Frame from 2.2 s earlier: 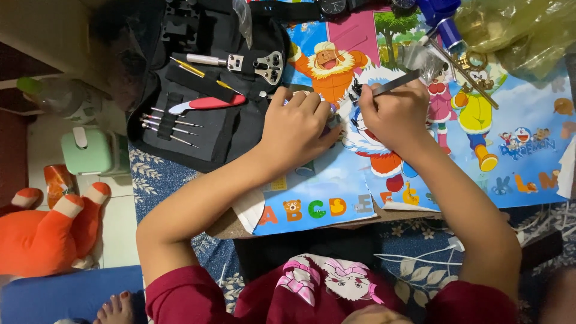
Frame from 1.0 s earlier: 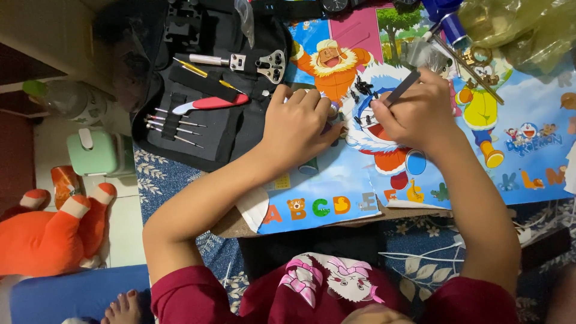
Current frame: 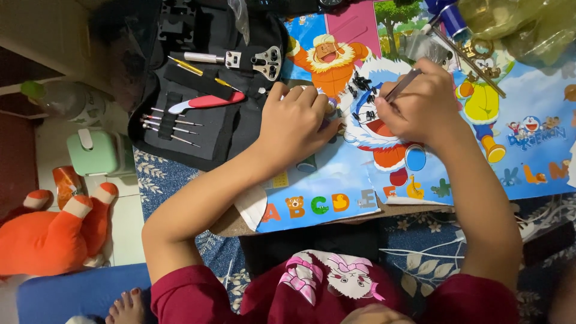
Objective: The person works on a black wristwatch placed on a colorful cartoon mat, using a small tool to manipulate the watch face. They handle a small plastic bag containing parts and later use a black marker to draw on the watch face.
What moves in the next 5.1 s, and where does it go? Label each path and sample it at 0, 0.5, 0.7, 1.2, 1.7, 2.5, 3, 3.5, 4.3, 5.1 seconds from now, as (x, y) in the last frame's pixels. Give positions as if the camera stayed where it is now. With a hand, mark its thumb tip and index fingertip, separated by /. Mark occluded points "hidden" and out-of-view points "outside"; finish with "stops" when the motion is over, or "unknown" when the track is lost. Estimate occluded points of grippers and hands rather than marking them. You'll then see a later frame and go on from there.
dark metal tweezers: (396, 90) (398, 83) (399, 79) (396, 78) (407, 70) (382, 80) (385, 81) (385, 81) (381, 74) (381, 78)
right hand: (380, 98)/(386, 101) (379, 90)/(390, 99) (379, 89)/(389, 99) (380, 90)/(396, 107) (378, 78)/(376, 107) (367, 82)/(376, 103) (364, 84)/(371, 95) (361, 86)/(369, 100) (364, 80)/(373, 100) (361, 84)/(371, 90)

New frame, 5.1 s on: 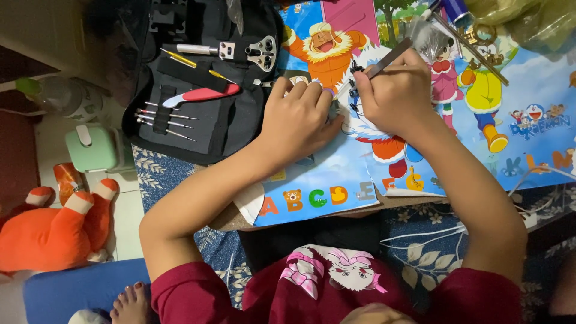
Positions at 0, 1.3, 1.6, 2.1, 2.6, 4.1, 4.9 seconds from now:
dark metal tweezers: (380, 66) (378, 71) (386, 67) (392, 68) (402, 71) (420, 68) (423, 49)
right hand: (360, 73)/(370, 79) (358, 66)/(366, 80) (365, 65)/(373, 78) (374, 74)/(388, 90) (375, 89)/(389, 91) (399, 78)/(402, 74) (400, 61)/(418, 74)

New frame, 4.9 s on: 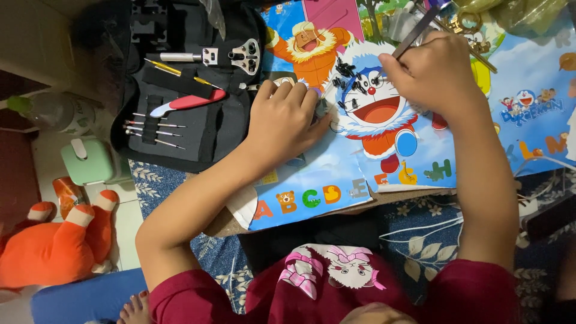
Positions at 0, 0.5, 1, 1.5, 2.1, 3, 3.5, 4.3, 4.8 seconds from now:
dark metal tweezers: (407, 41) (424, 56) (414, 63) (412, 55) (414, 56) (375, 66) (368, 66) (365, 69) (365, 71)
right hand: (385, 55)/(404, 67) (399, 73)/(398, 63) (397, 86)/(394, 76) (392, 76)/(389, 66) (394, 69)/(393, 67) (351, 72)/(366, 99) (350, 73)/(365, 89) (347, 76)/(362, 89) (347, 76)/(361, 86)

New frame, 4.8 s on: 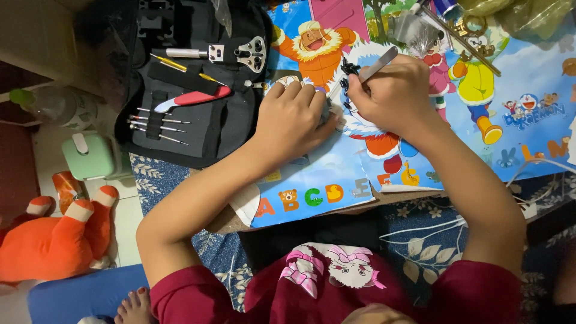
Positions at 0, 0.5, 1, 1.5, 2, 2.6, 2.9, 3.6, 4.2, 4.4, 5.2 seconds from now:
dark metal tweezers: (372, 70) (377, 68) (389, 67) (404, 61) (401, 60) (381, 69) (381, 66) (379, 70) (379, 71) (377, 72) (377, 78)
right hand: (354, 75)/(368, 85) (360, 71)/(372, 82) (371, 76)/(387, 88) (380, 72)/(391, 76) (382, 67)/(402, 83) (351, 74)/(373, 100) (352, 71)/(373, 96) (351, 73)/(372, 94) (354, 73)/(376, 104) (354, 75)/(375, 107) (351, 79)/(374, 105)

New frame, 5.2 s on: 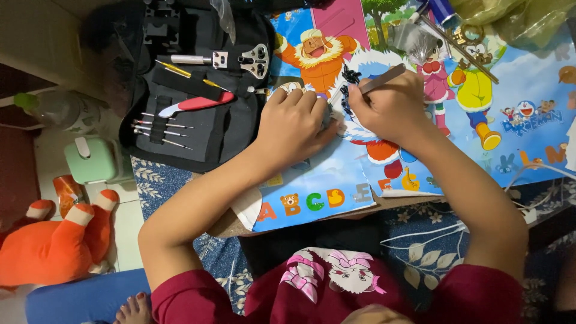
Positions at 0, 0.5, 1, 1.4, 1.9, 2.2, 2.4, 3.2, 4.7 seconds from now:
dark metal tweezers: (376, 82) (389, 77) (397, 74) (400, 71) (402, 71) (405, 65) (405, 64) (410, 66) (398, 48)
right hand: (350, 83)/(374, 109) (366, 83)/(389, 108) (377, 75)/(389, 83) (374, 75)/(388, 79) (379, 77)/(388, 82) (380, 70)/(390, 80) (381, 67)/(390, 79) (382, 68)/(386, 93) (374, 49)/(370, 62)

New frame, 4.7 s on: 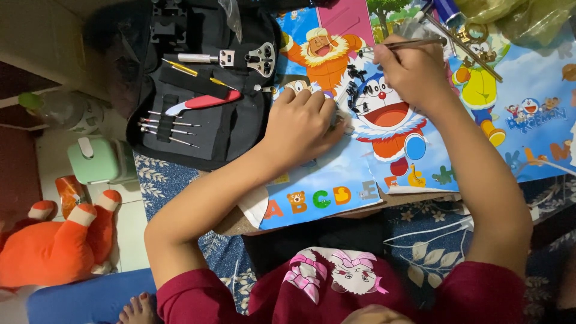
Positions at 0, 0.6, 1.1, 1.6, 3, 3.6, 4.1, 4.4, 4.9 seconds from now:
dark metal tweezers: (402, 45) (404, 42) (401, 45) (381, 54) (390, 33) (396, 36) (388, 70) (379, 71) (390, 72)
right hand: (378, 46)/(374, 60) (376, 42)/(375, 57) (374, 50)/(376, 55) (366, 60)/(369, 56) (371, 40)/(381, 51) (377, 44)/(382, 51) (366, 80)/(380, 108) (360, 80)/(377, 101) (366, 74)/(375, 88)

